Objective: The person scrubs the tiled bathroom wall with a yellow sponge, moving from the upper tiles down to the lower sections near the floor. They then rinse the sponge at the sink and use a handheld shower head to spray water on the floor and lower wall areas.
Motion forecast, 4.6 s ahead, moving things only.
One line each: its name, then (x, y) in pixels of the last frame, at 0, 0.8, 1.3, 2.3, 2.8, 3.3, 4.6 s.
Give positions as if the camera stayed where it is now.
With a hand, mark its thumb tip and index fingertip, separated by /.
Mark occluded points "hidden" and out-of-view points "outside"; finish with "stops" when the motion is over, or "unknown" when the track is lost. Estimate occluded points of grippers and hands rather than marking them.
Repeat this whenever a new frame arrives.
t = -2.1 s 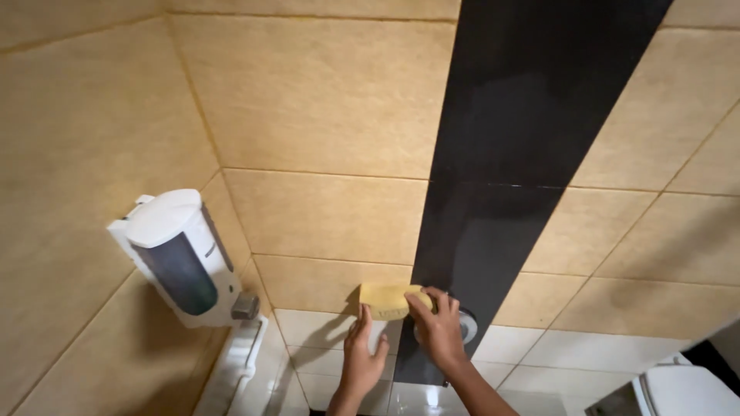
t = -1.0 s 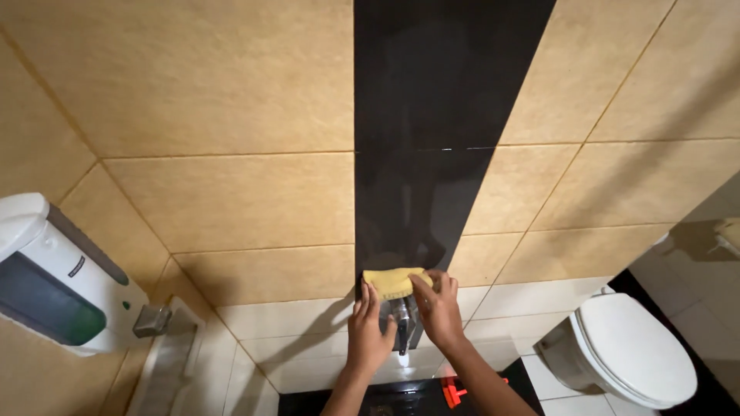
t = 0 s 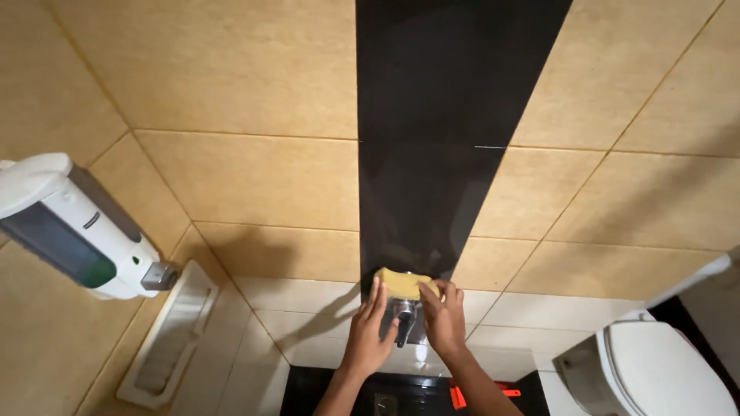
yellow sponge: (405, 284) (403, 290) (399, 291) (412, 284) (423, 283) (456, 248) (505, 294)
left hand: (394, 318)/(379, 279) (400, 316)/(380, 282) (400, 317)/(379, 291) (401, 313)/(392, 275) (411, 310)/(402, 275) (443, 281)/(432, 237) (489, 328)/(481, 286)
right hand: (426, 303)/(419, 282) (424, 305)/(418, 284) (409, 303)/(411, 285) (428, 297)/(435, 281) (437, 299)/(444, 281) (478, 261)/(484, 242) (524, 308)/(525, 288)

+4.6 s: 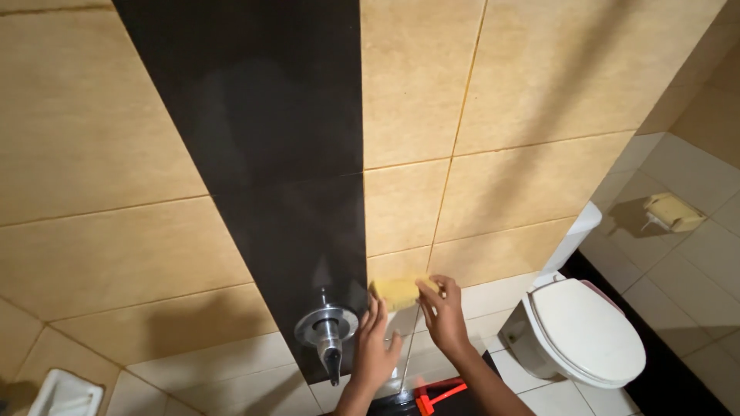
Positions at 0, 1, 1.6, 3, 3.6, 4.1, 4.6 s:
yellow sponge: (401, 292) (402, 287) (424, 190) (446, 233) (444, 200) (430, 240) (408, 219)
left hand: (395, 329)/(379, 292) (391, 321)/(379, 284) (414, 225)/(394, 174) (433, 276)/(424, 230) (438, 248)/(421, 196) (416, 281)/(405, 238) (395, 258)/(380, 212)
right hand: (421, 299)/(416, 282) (421, 294)/(419, 275) (446, 191)/(452, 169) (459, 247)/(468, 223) (463, 212)/(477, 188) (445, 253)/(451, 231) (423, 234)/(437, 208)

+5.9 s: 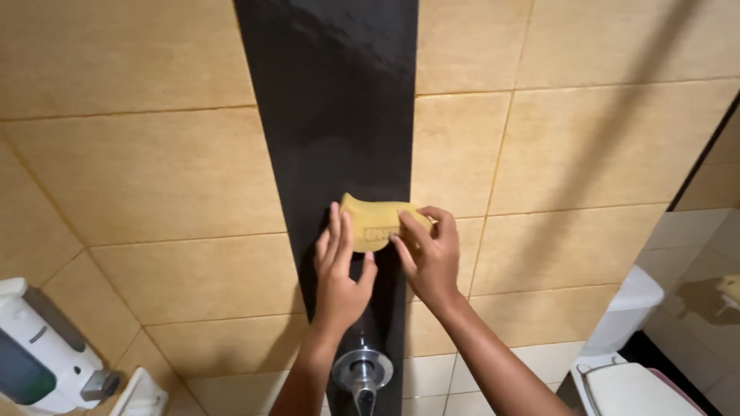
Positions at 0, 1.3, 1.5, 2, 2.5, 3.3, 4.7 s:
yellow sponge: (380, 223) (335, 312) (337, 317) (331, 227) (349, 319) (343, 331) (422, 352)
left hand: (370, 258)/(347, 213) (324, 353)/(307, 317) (325, 358)/(310, 319) (322, 266)/(296, 222) (336, 358)/(322, 322) (333, 364)/(312, 328) (417, 391)/(396, 346)
right hand: (396, 238)/(403, 214) (354, 324)/(349, 304) (354, 327)/(351, 306) (353, 239)/(349, 213) (369, 333)/(366, 314) (363, 343)/(358, 323) (441, 359)/(438, 342)

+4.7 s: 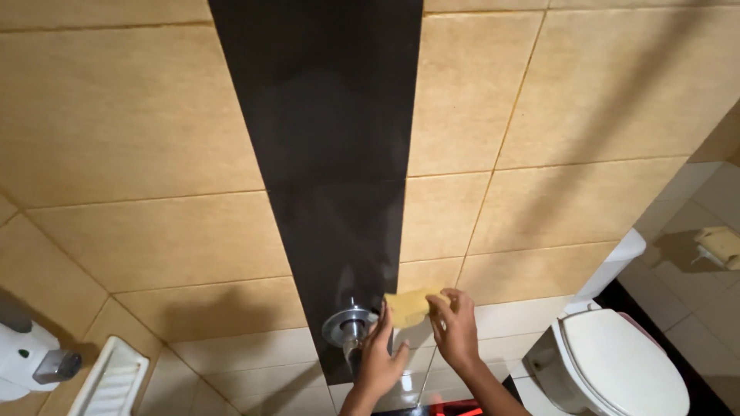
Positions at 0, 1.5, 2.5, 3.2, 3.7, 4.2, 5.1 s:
yellow sponge: (413, 307) (432, 314) (404, 313) (338, 303) (277, 318) (199, 321) (191, 347)
left hand: (408, 345)/(385, 303) (424, 349)/(408, 307) (409, 350)/(378, 315) (336, 340)/(310, 303) (276, 354)/(246, 323) (199, 359)/(155, 328) (198, 377)/(160, 353)
right hand: (432, 314)/(429, 298) (450, 323)/(449, 305) (422, 320)/(420, 303) (356, 317)/(356, 298) (297, 329)/(292, 310) (227, 339)/(222, 316) (213, 359)/(201, 339)

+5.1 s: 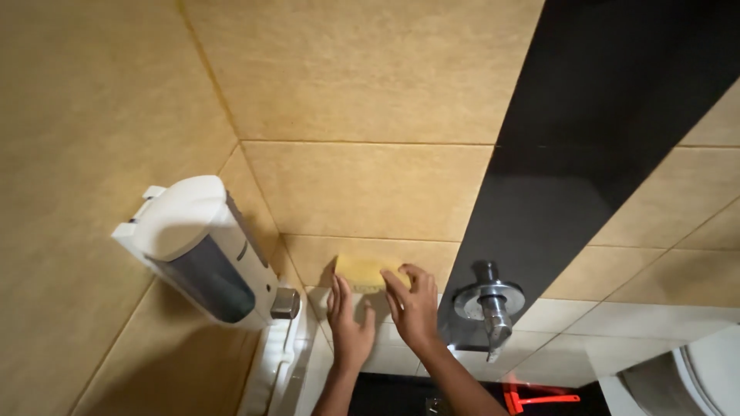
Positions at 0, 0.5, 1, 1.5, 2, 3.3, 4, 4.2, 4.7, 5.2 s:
yellow sponge: (368, 275) (417, 280) (437, 274) (432, 282) (445, 260) (439, 283) (522, 216) (512, 241) (520, 263) (637, 304)
left hand: (368, 302)/(339, 274) (409, 314)/(387, 274) (425, 307)/(411, 273) (424, 314)/(406, 277) (430, 291)/(418, 259) (426, 311)/(408, 275) (506, 250)/(490, 203) (495, 274)/(479, 232) (503, 296)/(489, 256) (607, 336)/(597, 285)
right hand: (389, 290)/(384, 270) (436, 295)/(436, 276) (453, 295)/(455, 274) (450, 295)/(453, 278) (463, 277)/(463, 258) (465, 299)/(463, 277) (535, 237)/(548, 210) (529, 260)/(533, 237) (543, 280)/(543, 258) (654, 328)/(668, 301)

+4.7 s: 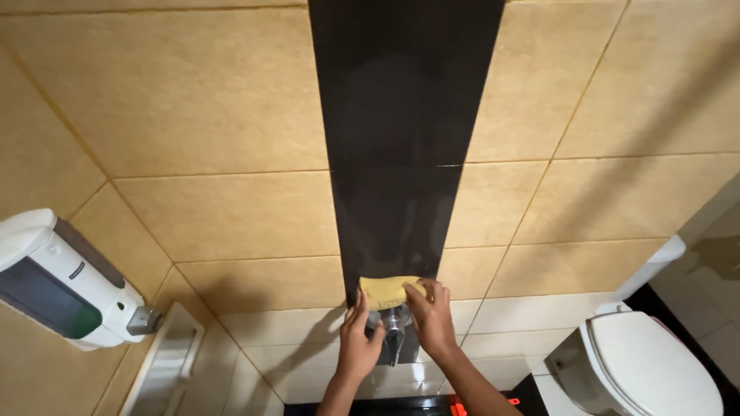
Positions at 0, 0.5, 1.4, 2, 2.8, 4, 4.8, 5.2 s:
yellow sponge: (390, 291) (475, 312) outside outside outside outside outside outside
left hand: (380, 324)/(364, 289) (457, 345)/(441, 300) outside/(662, 396) outside outside outside outside outside
right hand: (411, 303)/(406, 284) (494, 330)/(495, 306) outside outside outside outside outside outside

